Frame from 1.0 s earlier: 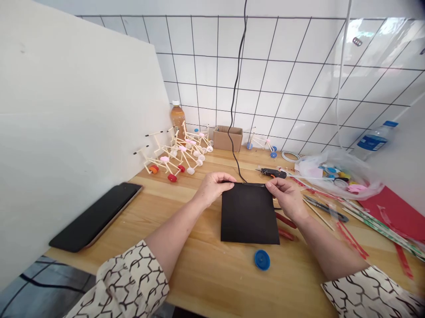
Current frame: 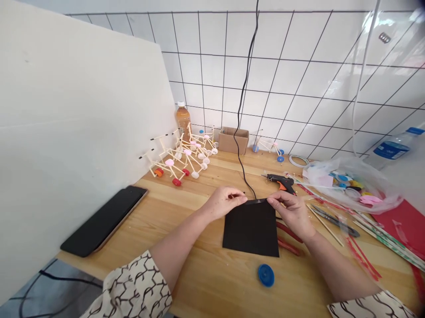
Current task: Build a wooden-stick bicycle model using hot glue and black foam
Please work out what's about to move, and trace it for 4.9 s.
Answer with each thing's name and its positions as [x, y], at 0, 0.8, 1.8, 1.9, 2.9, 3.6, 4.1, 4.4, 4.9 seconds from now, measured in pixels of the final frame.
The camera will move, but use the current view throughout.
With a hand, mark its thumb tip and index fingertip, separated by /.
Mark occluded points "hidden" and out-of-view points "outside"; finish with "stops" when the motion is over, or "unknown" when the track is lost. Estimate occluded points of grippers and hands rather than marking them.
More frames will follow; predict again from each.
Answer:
black foam sheet: [251, 228] [252, 230] [247, 242] [248, 240] [249, 239] [250, 246] [250, 240] [250, 240] [248, 244]
left hand: [247, 198]/[247, 201] [247, 201]/[249, 204] [251, 208]/[253, 213] [248, 204]/[250, 208] [245, 204]/[246, 208] [249, 207]/[251, 210] [247, 200]/[246, 205] [245, 202]/[245, 205] [247, 206]/[247, 209]
right hand: [268, 199]/[268, 205] [266, 201]/[265, 207] [255, 209]/[251, 215] [257, 207]/[255, 214] [257, 208]/[256, 215] [253, 210]/[250, 217] [257, 207]/[256, 216] [257, 208]/[256, 217] [254, 210]/[253, 218]

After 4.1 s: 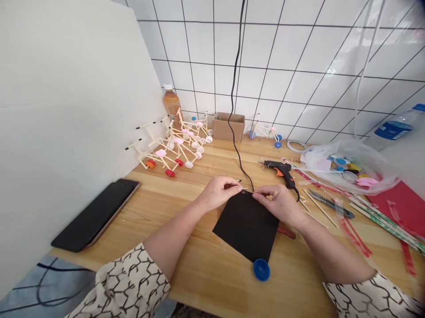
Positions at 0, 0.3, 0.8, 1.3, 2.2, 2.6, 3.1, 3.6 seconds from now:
black foam sheet: [246, 227] [246, 227] [244, 230] [245, 232] [243, 234] [237, 219] [236, 213] [233, 223]
left hand: [243, 188]/[242, 193] [241, 190]/[241, 193] [243, 194]/[243, 196] [245, 193]/[244, 198] [244, 194]/[243, 197] [235, 182]/[232, 185] [231, 179]/[229, 183] [238, 192]/[240, 194]
right hand: [253, 194]/[252, 203] [253, 195]/[253, 204] [251, 198]/[250, 206] [250, 197]/[247, 204] [250, 198]/[248, 206] [256, 196]/[257, 205] [263, 193]/[264, 201] [257, 197]/[259, 207]

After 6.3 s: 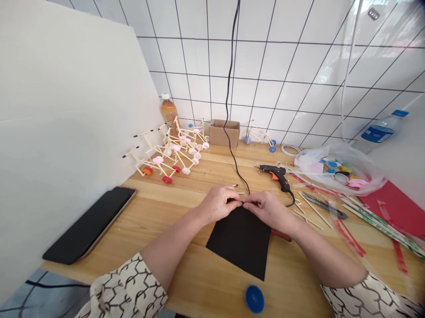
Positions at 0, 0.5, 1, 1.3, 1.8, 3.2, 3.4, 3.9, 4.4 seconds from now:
black foam sheet: [240, 239] [243, 237] [240, 238] [243, 244] [241, 235] [237, 213] [236, 219] [238, 229] [249, 233]
left hand: [241, 203]/[242, 208] [238, 198]/[238, 203] [235, 199]/[238, 202] [239, 202]/[241, 207] [234, 193]/[233, 195] [225, 179]/[224, 180] [235, 185]/[236, 189] [247, 198]/[249, 203] [246, 196]/[247, 200]
right hand: [245, 205]/[244, 213] [248, 203]/[248, 211] [245, 204]/[244, 212] [243, 205]/[240, 212] [247, 202]/[248, 211] [263, 194]/[266, 200] [261, 196]/[264, 203] [262, 205]/[260, 207] [269, 205]/[273, 215]

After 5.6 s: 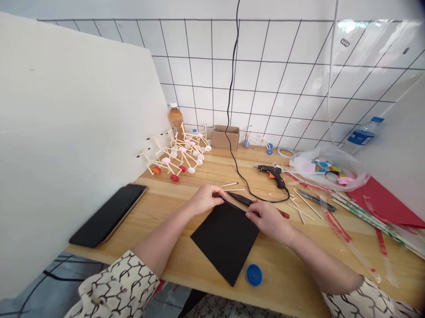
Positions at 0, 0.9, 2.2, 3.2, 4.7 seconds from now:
left hand: [224, 202]/[227, 201] [224, 203]/[226, 210] [217, 205]/[221, 210] [237, 244]/[230, 211] [235, 232]/[234, 209]
right hand: [249, 213]/[250, 221] [252, 221]/[240, 220] [248, 224]/[238, 223] [244, 227]/[235, 218] [271, 233]/[242, 217]

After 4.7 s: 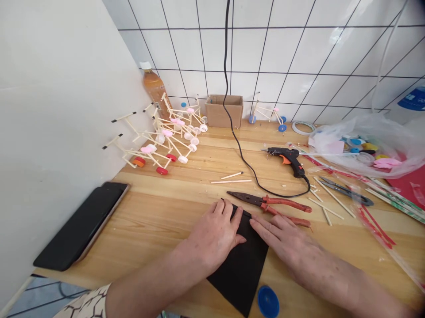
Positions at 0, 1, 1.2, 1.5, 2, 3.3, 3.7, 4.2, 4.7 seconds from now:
black foam sheet: [236, 256] [237, 255] [238, 255] [237, 256] [237, 254] [230, 253] [232, 260] [236, 235] [249, 203]
left hand: [242, 239]/[240, 209] [251, 248]/[251, 215] [250, 247]/[250, 216] [250, 247]/[251, 216] [248, 247]/[243, 213] [226, 206]/[224, 203] [228, 201]/[227, 205] [218, 175]/[229, 184] [194, 162]/[229, 171]
right hand: [290, 244]/[251, 223] [305, 254]/[262, 232] [308, 249]/[266, 225] [306, 253]/[265, 228] [305, 255]/[271, 234] [291, 245]/[266, 228] [272, 232]/[266, 222] [272, 219]/[274, 230] [293, 200]/[291, 208]

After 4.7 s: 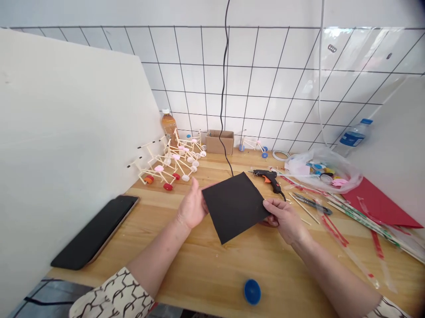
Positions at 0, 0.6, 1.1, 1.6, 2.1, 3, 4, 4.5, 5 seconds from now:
black foam sheet: [235, 206] [246, 192] [237, 191] [236, 191] [237, 190] [231, 183] [237, 188] stops
small gray scissors: [313, 204] [313, 204] [313, 204] [306, 200] [309, 194] [277, 200] [274, 198] stops
left hand: [198, 176]/[221, 184] [240, 190]/[238, 186] [231, 190]/[231, 187] [231, 190]/[231, 187] [230, 189]/[230, 186] [225, 183]/[223, 179] [231, 187]/[230, 183] stops
right hand: [263, 202]/[265, 210] [277, 187]/[275, 196] [311, 195]/[306, 195] [309, 202]/[306, 200] [309, 196]/[310, 200] [277, 196]/[271, 207] stops

